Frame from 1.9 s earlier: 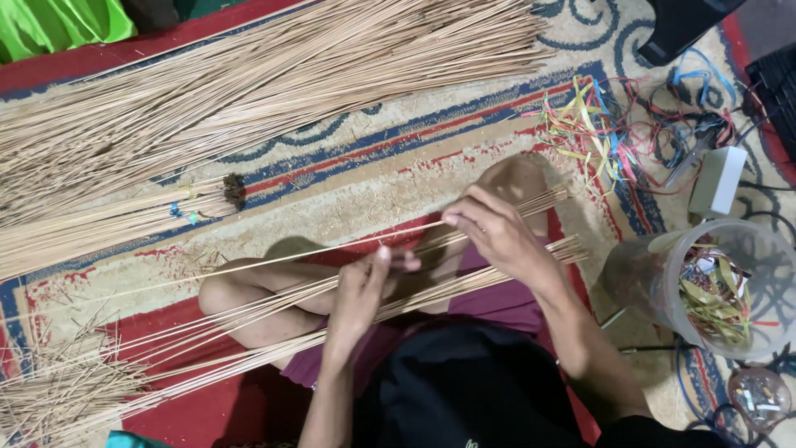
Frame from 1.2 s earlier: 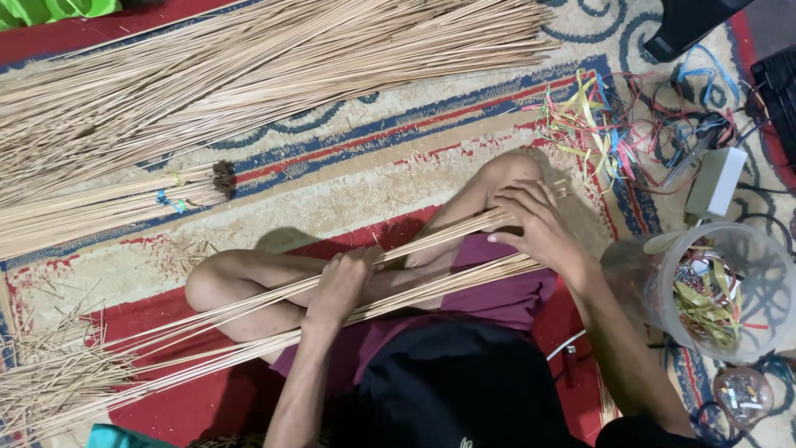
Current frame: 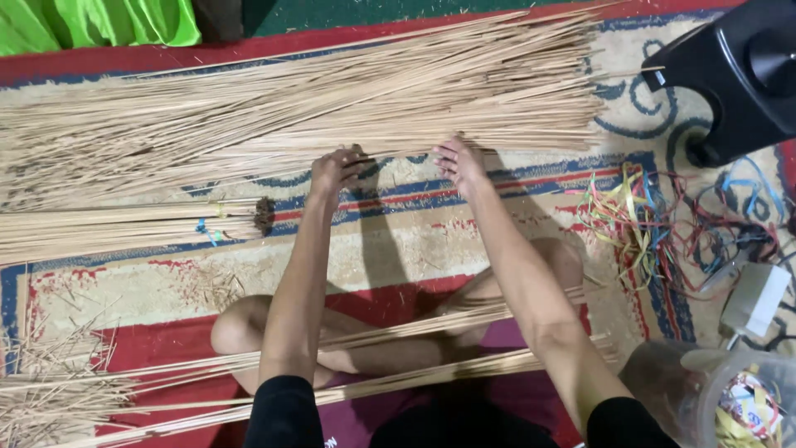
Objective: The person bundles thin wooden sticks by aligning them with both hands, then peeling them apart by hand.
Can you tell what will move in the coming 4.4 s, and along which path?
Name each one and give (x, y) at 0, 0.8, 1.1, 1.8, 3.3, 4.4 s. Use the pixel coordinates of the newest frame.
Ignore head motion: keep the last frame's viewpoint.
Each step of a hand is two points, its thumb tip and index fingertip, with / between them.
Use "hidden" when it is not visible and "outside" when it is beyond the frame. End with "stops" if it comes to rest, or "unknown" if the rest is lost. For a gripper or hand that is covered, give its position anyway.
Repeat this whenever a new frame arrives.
thin wooden stick: hidden (475, 159) (547, 188) (619, 237) (624, 267) (635, 288)
left hand: (346, 144)/(352, 150) (348, 148)/(358, 150) (361, 176)/(373, 174) (389, 238)/(401, 239) (428, 298)/(432, 295) (404, 285)/(406, 288)
right hand: (455, 135)/(441, 143) (606, 151)/(597, 160) (631, 179)/(605, 190) (545, 221)/(536, 225) (477, 281)/(467, 286) (451, 309)/(434, 282)

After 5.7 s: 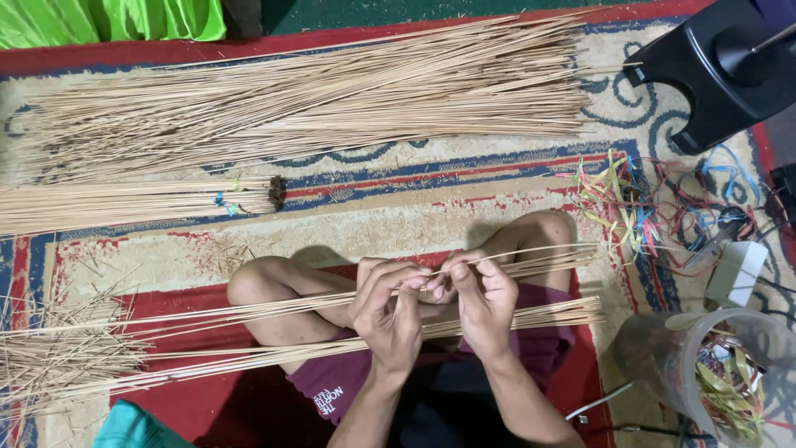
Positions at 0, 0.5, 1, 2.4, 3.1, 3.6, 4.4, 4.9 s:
thin wooden stick: (622, 245) (618, 269) (612, 256) (613, 236) (600, 261) (578, 248) (536, 246) (483, 259)
left hand: (414, 275)/(426, 274) (404, 266)/(414, 270) (401, 265)/(409, 273) (412, 268)/(420, 275) (393, 261)/(411, 267) (412, 259)/(423, 267) (436, 267)/(433, 263) (421, 259)/(428, 260)
right hand: (455, 268)/(446, 269) (438, 279)/(433, 271) (453, 269)/(437, 278) (457, 258)/(437, 263) (460, 262)/(442, 263) (453, 256)/(446, 261) (459, 256)/(452, 260) (462, 258)/(454, 257)

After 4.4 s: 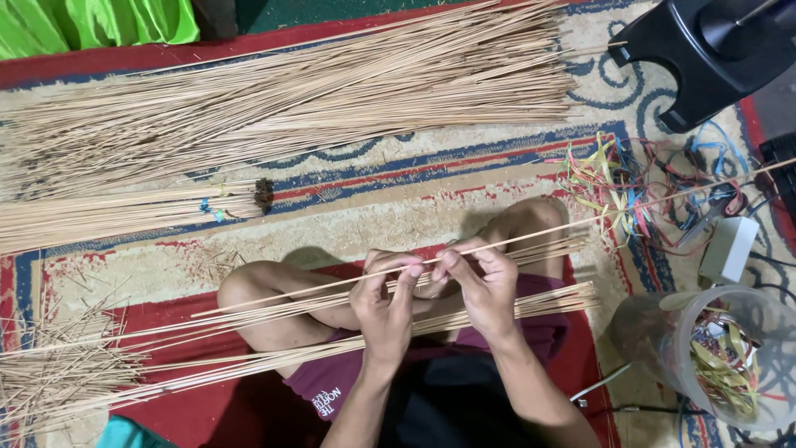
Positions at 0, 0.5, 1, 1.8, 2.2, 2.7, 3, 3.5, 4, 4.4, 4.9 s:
thin wooden stick: (522, 238) (470, 253) (457, 257) (413, 259) (403, 261) (388, 265) (378, 266) (374, 270) (356, 268) (340, 264) (315, 276)
left hand: (422, 264)/(419, 261) (407, 257)/(414, 258) (407, 255)/(419, 257) (375, 255)/(394, 261) (392, 257)/(413, 260) (382, 260)/(403, 273) (401, 259)/(415, 260) (394, 262)/(411, 274) (402, 257)/(413, 258) (400, 250)/(409, 252) (393, 259)/(398, 257)
right hand: (446, 251)/(439, 256) (449, 253)/(441, 253) (461, 252)/(447, 252) (467, 250)/(451, 251) (467, 250)/(446, 252) (454, 261)/(440, 260) (459, 256)/(445, 251) (472, 252)/(460, 254) (480, 244)/(467, 246) (466, 250)/(452, 250) (461, 255)/(451, 261)

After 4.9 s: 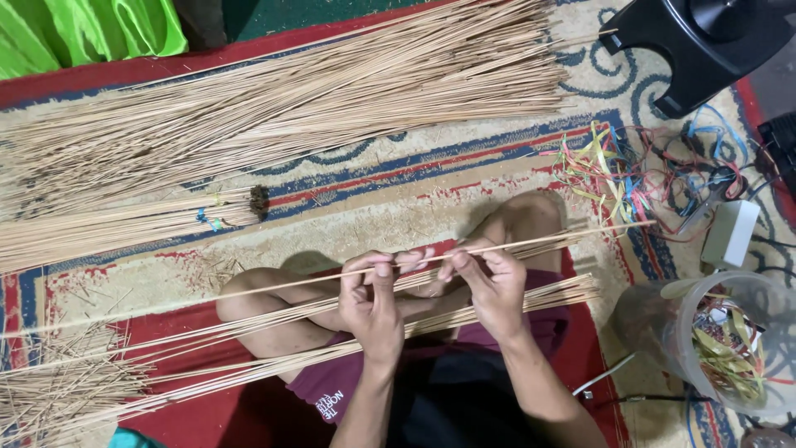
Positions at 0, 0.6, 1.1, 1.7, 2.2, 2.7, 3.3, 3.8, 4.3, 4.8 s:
thin wooden stick: (305, 281) (300, 281) (279, 276) (274, 285) (261, 288) (245, 268) (233, 285) (238, 280) (282, 319) (293, 313)
left hand: (381, 261)/(387, 259) (388, 262)/(389, 265) (382, 256)/(386, 254) (398, 259)/(399, 257) (382, 257)/(385, 253) (376, 259)/(377, 260) (383, 257)/(387, 259) (316, 262)/(337, 260) (403, 313)/(395, 266) (398, 304)/(395, 299)
right hand: (450, 254)/(442, 260) (446, 260)/(440, 261) (493, 237)/(465, 243) (449, 259)/(441, 265) (515, 238)/(473, 253) (467, 266)/(453, 279) (460, 257)/(455, 251) (480, 239)/(495, 241) (519, 254)/(547, 253) (499, 270)/(501, 257)

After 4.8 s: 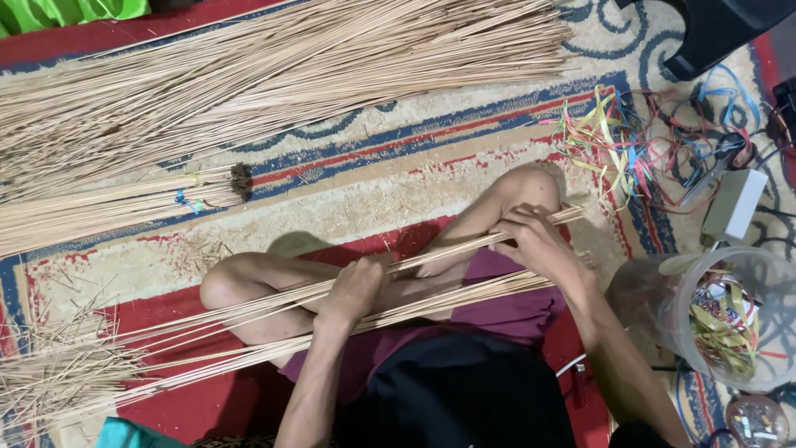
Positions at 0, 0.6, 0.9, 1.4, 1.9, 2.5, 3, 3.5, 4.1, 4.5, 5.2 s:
thin wooden stick: hidden hidden hidden (305, 108) (425, 125) (513, 177) (559, 173) (576, 188) (571, 195) (566, 220) (565, 227)
left hand: (389, 287)/(386, 281) (325, 139)/(327, 139) (297, 110)/(302, 119) (270, 87)/(288, 100) (353, 121)/(366, 122) (282, 222)/(302, 216) (314, 231)/(332, 228) (352, 268)/(369, 259) (356, 288)/(373, 280) (333, 268)/(349, 265) (351, 273)/(363, 275)
right hand: (494, 249)/(497, 236) (425, 91)/(418, 100) (408, 53)/(392, 81) (452, 68)/(441, 91) (542, 99)/(515, 118) (542, 150)/(526, 164) (472, 184)/(462, 192) (450, 220)/(439, 229) (454, 223)/(448, 239) (438, 240)/(424, 235) (447, 225)/(443, 278)

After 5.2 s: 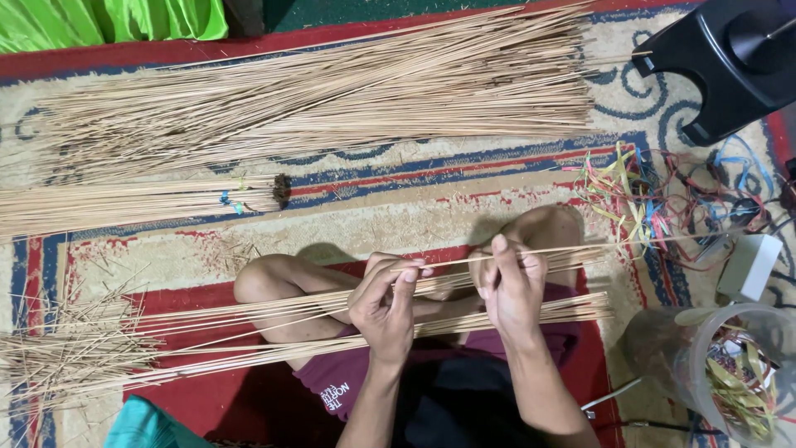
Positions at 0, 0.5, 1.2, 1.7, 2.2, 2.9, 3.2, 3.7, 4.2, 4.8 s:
thin wooden stick: (616, 244) (605, 241) (601, 224) (603, 212) (596, 237) (594, 239) (594, 240) (572, 245) (568, 232) (554, 238)
left hand: (414, 266)/(423, 269) (385, 262)/(393, 263) (396, 260)/(397, 266) (407, 268)/(410, 264) (398, 256)/(416, 255) (419, 263)/(429, 269) (428, 265)/(422, 232) (414, 257)/(423, 256) (431, 258)/(449, 261) (424, 257)/(444, 261)
right hand: (499, 237)/(489, 286) (490, 252)/(478, 256) (487, 239)/(479, 248) (489, 238)/(483, 245) (483, 245)/(458, 252) (468, 249)/(454, 245) (481, 240)/(464, 243) (478, 247)/(464, 248) (475, 247)/(460, 252) (470, 247)/(472, 220)

